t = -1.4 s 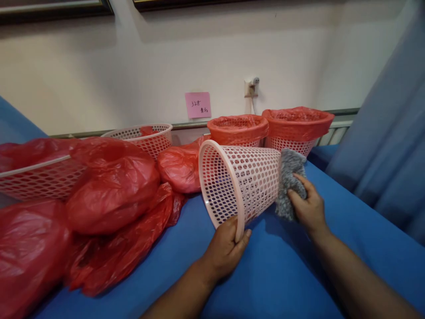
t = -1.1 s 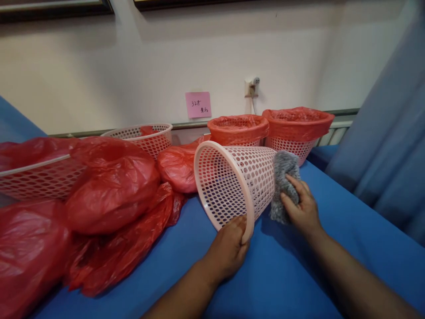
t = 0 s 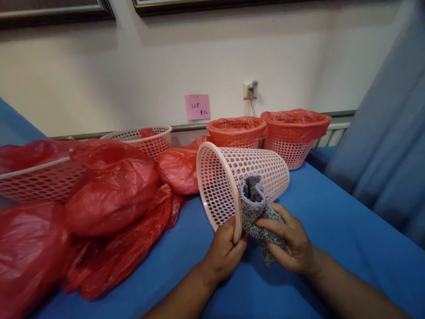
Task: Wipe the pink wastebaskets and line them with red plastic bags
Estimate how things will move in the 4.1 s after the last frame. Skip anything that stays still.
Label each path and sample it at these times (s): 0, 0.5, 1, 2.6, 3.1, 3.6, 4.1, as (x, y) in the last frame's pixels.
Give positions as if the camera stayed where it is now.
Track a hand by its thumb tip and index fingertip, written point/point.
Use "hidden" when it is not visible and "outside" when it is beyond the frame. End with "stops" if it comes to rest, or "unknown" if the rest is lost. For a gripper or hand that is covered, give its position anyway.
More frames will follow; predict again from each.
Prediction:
pink perforated wastebasket: (240, 179) (234, 191) (237, 194) hidden (232, 194) (235, 195) (230, 193)
gray cleaning cloth: (259, 215) (277, 191) (290, 185) (272, 198) (288, 187) (274, 204) (264, 212)
left hand: (248, 232)/(257, 217) (243, 246)/(261, 219) (240, 251)/(257, 224) unknown
right hand: (271, 236)/(255, 223) (279, 206)/(277, 185) (290, 185)/(292, 173) (281, 216)/(273, 197) (287, 194)/(288, 178) (283, 216)/(278, 198) (276, 232)/(264, 216)

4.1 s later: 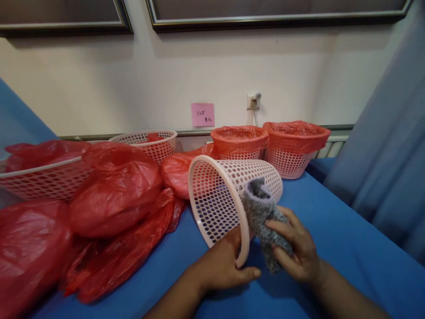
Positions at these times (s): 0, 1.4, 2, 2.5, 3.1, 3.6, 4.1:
pink perforated wastebasket: (232, 199) (235, 198) (248, 194) (245, 197) (241, 192) hidden hidden
gray cleaning cloth: (266, 220) (270, 217) (268, 232) (292, 195) (265, 209) (275, 213) (295, 195)
left hand: (259, 279)/(263, 226) (266, 288)/(264, 227) (249, 266)/(270, 236) (241, 251)/(261, 234) (252, 245)/(258, 224) unknown
right hand: (277, 241)/(266, 224) (281, 238)/(270, 221) (280, 259)/(267, 245) (293, 209)/(292, 191) (279, 227)/(271, 210) (285, 236)/(277, 215) (294, 203)/(294, 187)

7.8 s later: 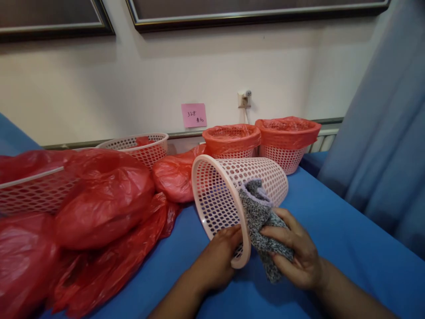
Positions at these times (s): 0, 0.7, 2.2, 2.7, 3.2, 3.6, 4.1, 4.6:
gray cleaning cloth: (262, 226) (274, 202) (291, 190) (263, 205) (244, 203) (273, 194) (246, 212) (249, 221)
left hand: (248, 260)/(259, 232) (248, 250)/(255, 229) (229, 239)/(244, 230) unknown
right hand: (278, 251)/(261, 235) (280, 216)/(278, 196) (291, 191)/(291, 178) (271, 220)/(267, 199) (255, 227)/(244, 202) (276, 201)/(274, 185) (262, 229)/(255, 209) (259, 246)/(247, 224)

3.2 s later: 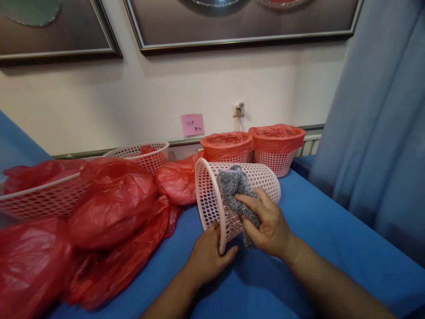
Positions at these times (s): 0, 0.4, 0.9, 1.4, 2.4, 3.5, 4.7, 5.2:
gray cleaning cloth: (238, 198) (264, 192) (240, 208) (242, 214) (239, 214) (240, 214) (274, 194) (260, 198)
left hand: (236, 243)/(236, 222) (230, 235)/(238, 223) (227, 241)/(239, 236) (229, 244)/(235, 244) (228, 245)/(241, 240) (234, 242)/(241, 243) (230, 241)/(231, 246) (226, 247)/(234, 244)
right hand: (247, 218)/(237, 197) (267, 198)/(265, 185) (254, 222)/(247, 204) (251, 234)/(240, 215) (253, 230)/(242, 211) (255, 230)/(245, 214) (274, 192)/(275, 182) (263, 203)/(262, 190)

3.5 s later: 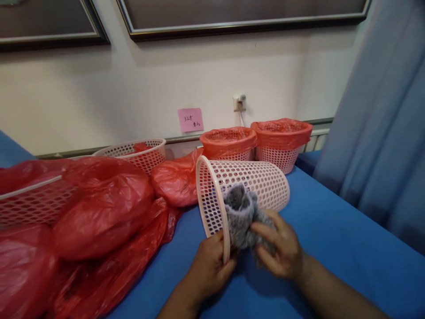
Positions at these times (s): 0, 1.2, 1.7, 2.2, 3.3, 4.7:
pink perforated wastebasket: (238, 195) (230, 195) (229, 194) (230, 192) (236, 192) (212, 193)
gray cleaning cloth: (246, 220) (281, 194) (267, 199) (245, 216) (286, 191) (276, 190)
left hand: (241, 252)/(248, 252) (236, 250)/(236, 255) (230, 254)/(238, 251) (236, 245)/(236, 234) (211, 245)/(232, 231) (176, 222)/(162, 211)
right hand: (264, 238)/(253, 220) (281, 192)/(282, 181) (271, 205)/(269, 190) (258, 240)/(245, 222) (286, 189)/(287, 178) (278, 187)/(276, 178)

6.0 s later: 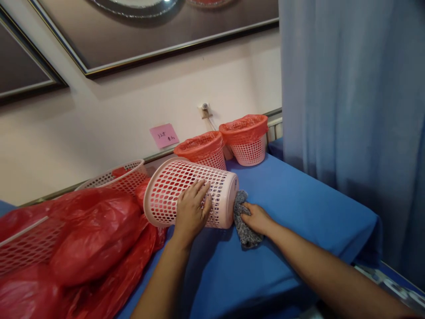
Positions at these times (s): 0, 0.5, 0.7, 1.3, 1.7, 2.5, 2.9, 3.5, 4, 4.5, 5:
gray cleaning cloth: (245, 221) (247, 228) (242, 215) (239, 220) (238, 216) (245, 219) (242, 215) (245, 220) (247, 223) (246, 231) (246, 237)
right hand: (242, 213)/(237, 206) (241, 219)/(237, 215) (240, 214)/(237, 202) (240, 221)/(236, 211) (241, 217)/(236, 201) (242, 209)/(240, 199) (238, 206)/(237, 194) (241, 209)/(238, 201) (242, 212)/(237, 205) (241, 224)/(238, 223) (239, 229)/(234, 229)

